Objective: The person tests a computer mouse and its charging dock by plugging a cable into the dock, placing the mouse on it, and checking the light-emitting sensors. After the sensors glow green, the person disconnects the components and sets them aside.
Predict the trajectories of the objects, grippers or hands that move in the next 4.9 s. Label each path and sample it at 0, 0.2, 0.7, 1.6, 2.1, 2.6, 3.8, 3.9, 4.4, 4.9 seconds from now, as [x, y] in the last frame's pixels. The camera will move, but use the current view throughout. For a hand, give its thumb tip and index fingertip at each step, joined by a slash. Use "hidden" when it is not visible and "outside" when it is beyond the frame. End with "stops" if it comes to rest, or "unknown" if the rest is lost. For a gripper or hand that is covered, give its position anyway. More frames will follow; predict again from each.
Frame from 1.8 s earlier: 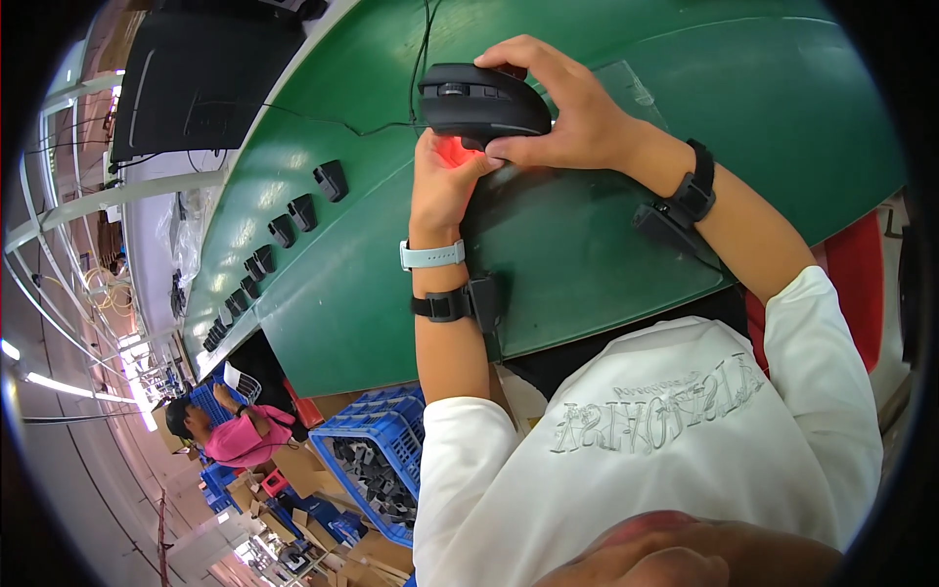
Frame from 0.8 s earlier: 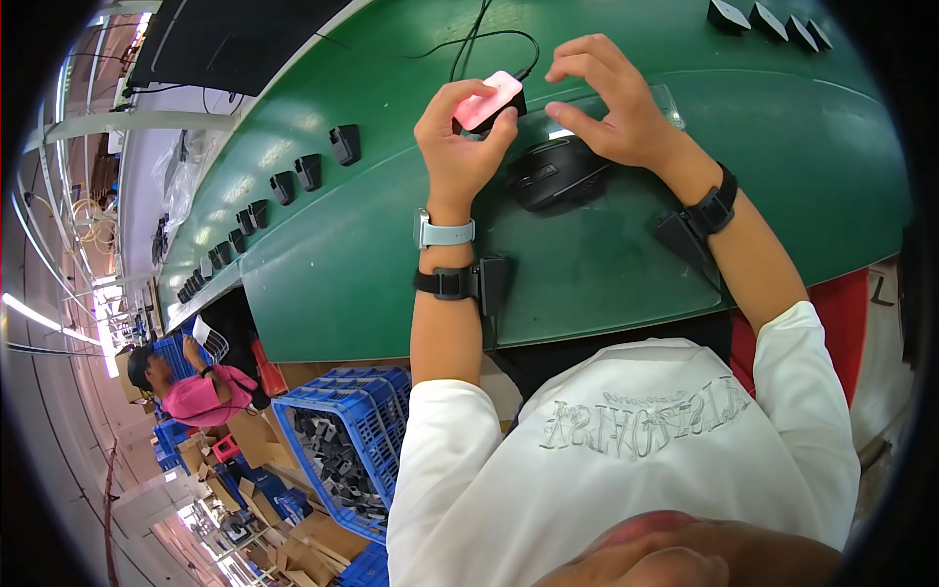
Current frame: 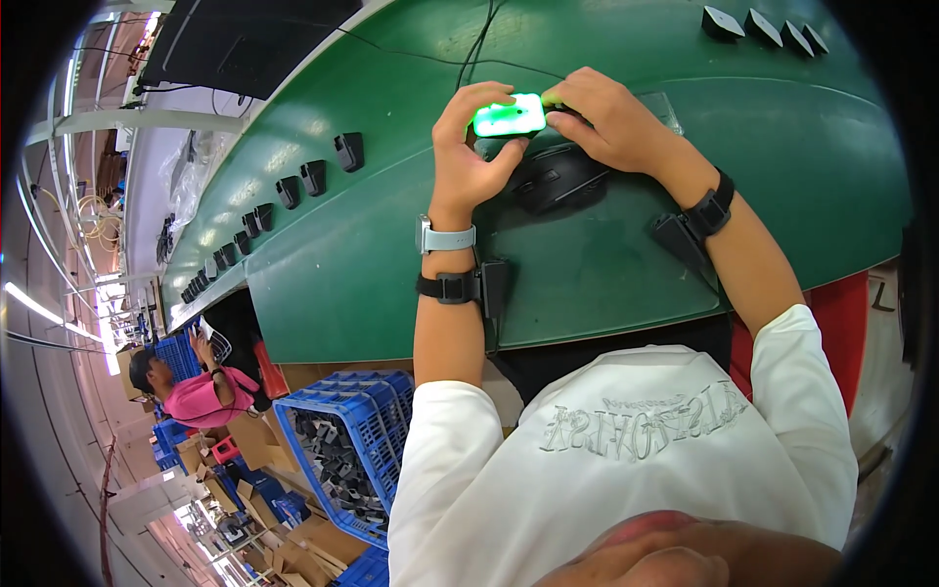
black computer mouse: [558, 181] [558, 181] [558, 181] [558, 181] [558, 181] [558, 181] [573, 82] [573, 82] [547, 89] [545, 98]
black charging dock with white base: [508, 117] [514, 110] [408, 112] [378, 139] stops
black charging dock with white base: [722, 23] [722, 23] [722, 23] [718, 11] [525, 88] [514, 119] [514, 97] [526, 98] [527, 121] [521, 131]
thin black charging cable: [525, 68] [528, 65] [522, 58] [511, 60] [504, 62] [514, 74] [475, 58] stops
left hand: [521, 138]/[513, 100] [520, 134]/[518, 99] [407, 107]/[394, 116] [701, 18]/outside [515, 118]/[485, 73] [527, 139]/[499, 95] [533, 116]/[493, 71] [548, 123]/[501, 75] [549, 141]/[526, 93] [535, 143]/[518, 97]
right hand: [558, 119]/[549, 104] [556, 117]/[546, 100] [555, 111]/[554, 102] [532, 133]/[517, 115] [543, 75]/[542, 82] [538, 111]/[546, 113] [590, 71]/[557, 30] [585, 78]/[563, 32] [559, 128]/[558, 48] [555, 137]/[549, 56]

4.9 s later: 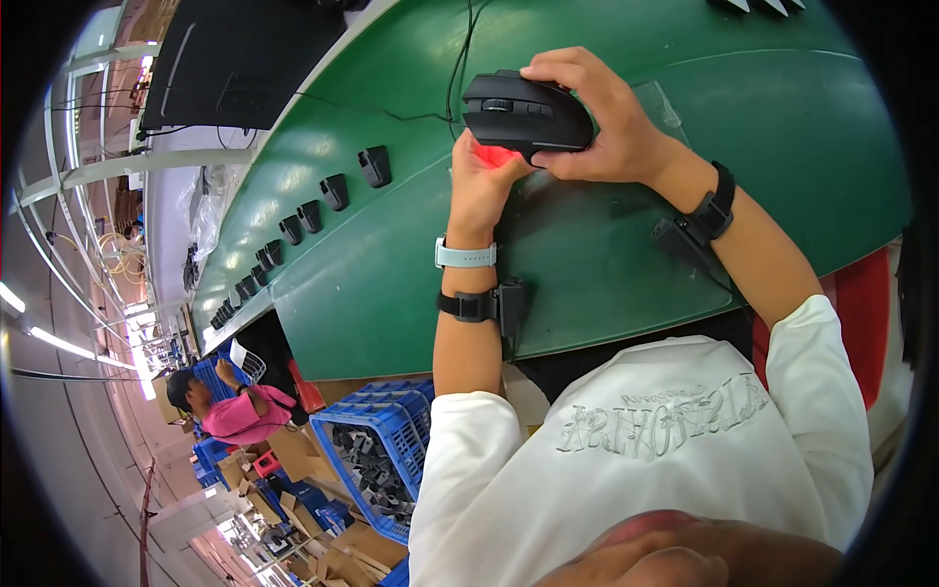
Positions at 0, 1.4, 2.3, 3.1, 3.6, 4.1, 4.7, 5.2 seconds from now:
black computer mouse: [527, 114] [553, 199] stops
black charging dock with white base: [509, 150] [507, 132] [463, 138] [380, 150] hidden hidden [375, 168] [375, 168]
black charging dock with white base: outside outside outside outside [687, 1] outside [493, 130] [487, 138]
thin black charging cable: [418, 116] [499, 87] [467, 57] [487, 91] [488, 84] [489, 78] [494, 79] [504, 70]
left hand: [531, 154]/[508, 109] [525, 144]/[507, 117] [490, 160]/[480, 130] [379, 133]/[357, 143] [661, 10]/outside outside [498, 150]/[467, 127] [489, 155]/[475, 120]
right hand: [547, 148]/[526, 70] [551, 123]/[541, 108] [516, 142]/[511, 128] [508, 157]/[516, 147] [504, 137]/[497, 126] [499, 132]/[500, 125] [519, 116]/[519, 110] [519, 131]/[519, 123]

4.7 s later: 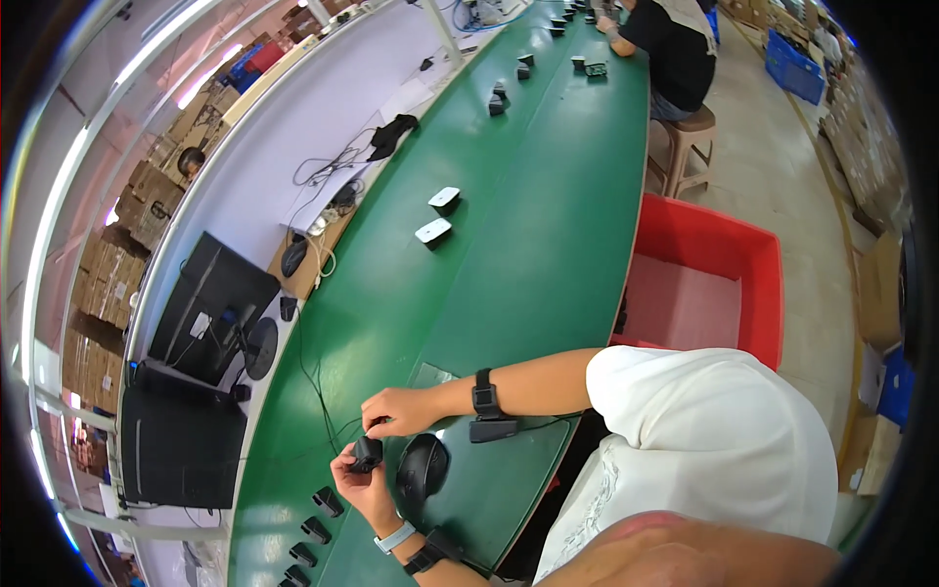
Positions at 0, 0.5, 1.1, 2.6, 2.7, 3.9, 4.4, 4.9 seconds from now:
black computer mouse: [421, 470] [421, 470] [421, 470] [365, 415] [364, 416] [367, 460] [364, 456] [419, 470]
black charging dock with white base: [365, 453] [367, 459] [372, 464] [347, 471] [351, 467] [376, 481] [370, 478] [346, 472]
thin black charging cable: [343, 429] [342, 422] [346, 426] [295, 500] stops
left hand: [382, 460]/[355, 458] [381, 466]/[358, 451] [383, 472]/[365, 456] [345, 470]/[331, 453] [354, 465]/[335, 450] [392, 462]/[365, 447] [392, 460]/[365, 446] [360, 456]/[342, 460]
right hand: [375, 436]/[374, 431] [381, 444]/[379, 438] [389, 447]/[386, 443] [372, 412]/[356, 407] [372, 411]/[354, 407] [399, 466]/[350, 440] [394, 465]/[350, 429] [443, 465]/[404, 463]

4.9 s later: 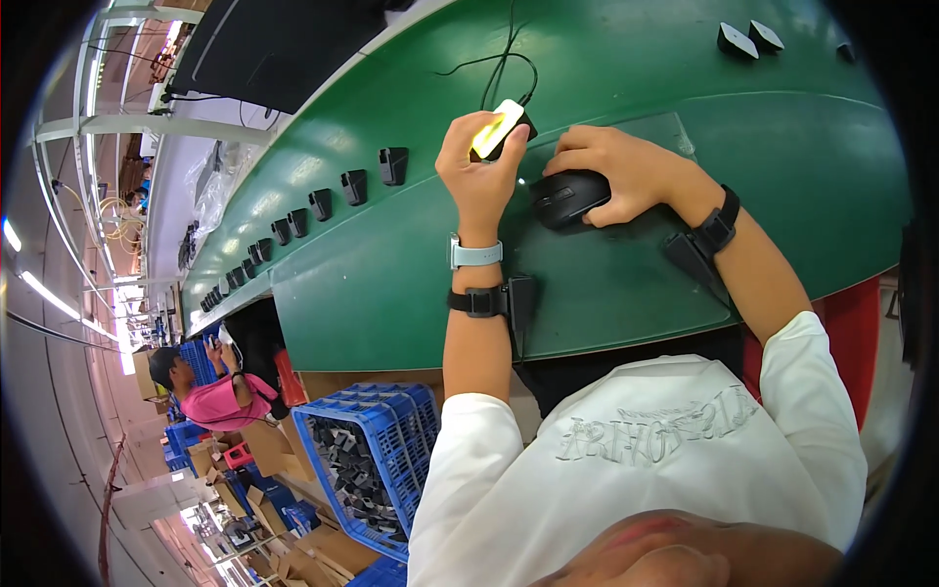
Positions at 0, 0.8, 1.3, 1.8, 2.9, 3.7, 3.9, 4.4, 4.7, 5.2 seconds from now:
black charging dock with white base: [502, 131] [534, 135] [538, 136] [537, 136] [503, 131] [417, 150] stops
black charging dock with white base: [737, 43] [737, 43] [737, 43] [737, 43] [737, 43] [707, 44] [704, 37] [528, 111] [528, 136] [505, 120]
thin black charging cable: [511, 54] [543, 75] [545, 66] [542, 70] [543, 84] [540, 83] [539, 83] [537, 83] [543, 81] [518, 52]
left hand: [520, 129]/[495, 117] [554, 137]/[533, 123] [556, 138]/[534, 122] [557, 139]/[534, 122] [511, 153]/[501, 124] [706, 46]/[710, 23] [702, 47]/[709, 18] [531, 137]/[508, 97] [539, 158]/[520, 122] [520, 129]/[508, 101]
right hand: [596, 215]/[559, 175] [570, 149]/[563, 105] [576, 148]/[558, 113] [575, 149]/[562, 110] [569, 127]/[567, 121] [559, 151]/[548, 146] [562, 151]/[553, 142] [572, 99]/[569, 105] [569, 128]/[572, 127] [592, 211]/[549, 155]

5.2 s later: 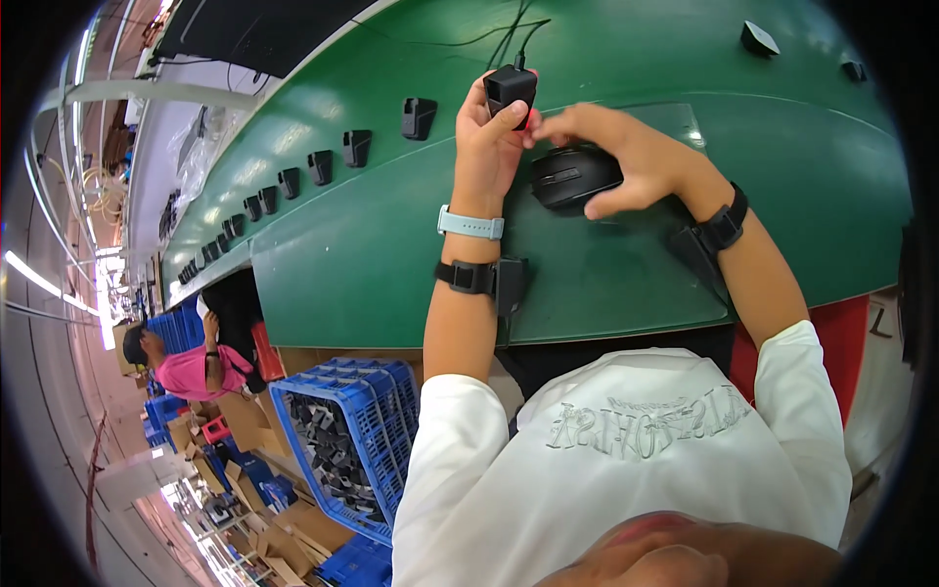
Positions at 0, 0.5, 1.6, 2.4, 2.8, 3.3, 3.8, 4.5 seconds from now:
black computer mouse: [575, 178] [613, 67] [575, 98] [589, 98] [580, 182] stops
black charging dock with white base: [509, 92] [531, 90] [551, 126] [536, 92] [528, 98] [549, 109] [553, 116] [541, 108]
thin black charging cable: [531, 23] [531, 23] [531, 23] [531, 23] [531, 23] [561, 34] [550, 46] [546, 63]
left hand: [527, 103]/[515, 73] [518, 88]/[515, 79] [564, 131]/[539, 85] [545, 101]/[523, 68] [550, 103]/[523, 80] [571, 118]/[550, 96] [574, 127]/[553, 105] [553, 133]/[549, 96]
right hand: [595, 194]/[556, 132] [626, 80]/[603, 36] [583, 132]/[588, 63] [594, 131]/[588, 68] [603, 203]/[570, 160] [595, 110]/[591, 83] [595, 102]/[584, 86] [583, 115]/[577, 100]

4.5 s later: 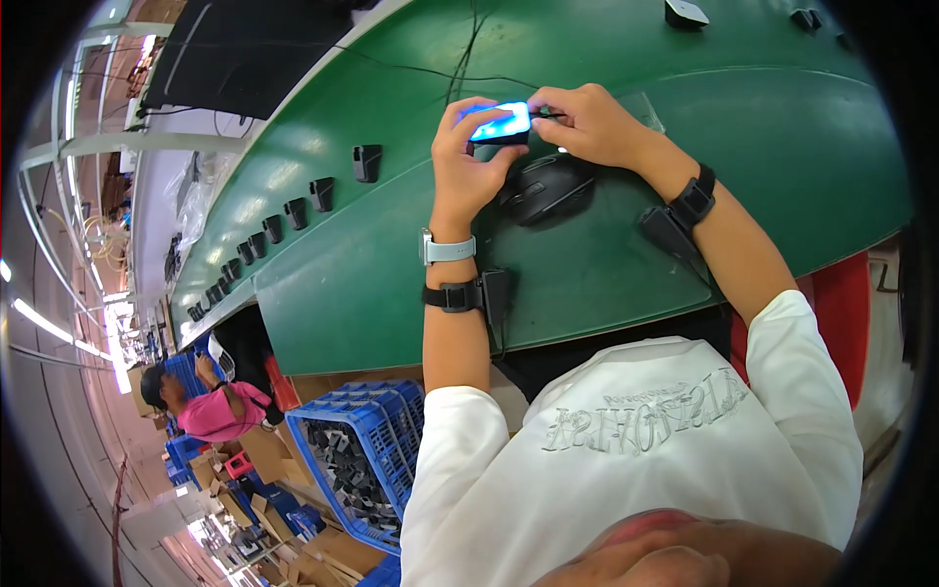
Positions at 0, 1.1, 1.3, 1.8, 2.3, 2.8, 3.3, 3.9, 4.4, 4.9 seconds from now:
black computer mouse: [549, 191] [549, 191] [549, 191] [549, 191] [549, 191] [549, 191] [544, 101] [533, 88] [517, 118] [522, 113]
black charging dock with white base: [500, 125] [385, 150] stops
black charging dock with white base: [685, 15] [685, 15] [699, 17] [479, 52] [483, 134] [478, 124] [449, 110] [506, 114] [493, 148] [503, 144]
thin black charging cable: [502, 79] hidden hidden [500, 77] [498, 91] [424, 117] stops
left hand: [517, 146]/[506, 112] [620, 12]/outside [677, 33]/outside [489, 78]/[462, 37] [509, 156]/[473, 116] [518, 130]/[484, 99] [433, 110]/[452, 87] [529, 140]/[494, 98] [527, 146]/[507, 114] [536, 148]/[509, 116]
right hand: [542, 124]/[536, 111] [531, 141]/[525, 133] [528, 150]/[520, 137] [525, 105]/[527, 112] [524, 128]/[534, 133] [538, 118]/[536, 79] [556, 119]/[524, 82] [544, 114]/[530, 52] [532, 149]/[519, 83] [531, 151]/[526, 78]

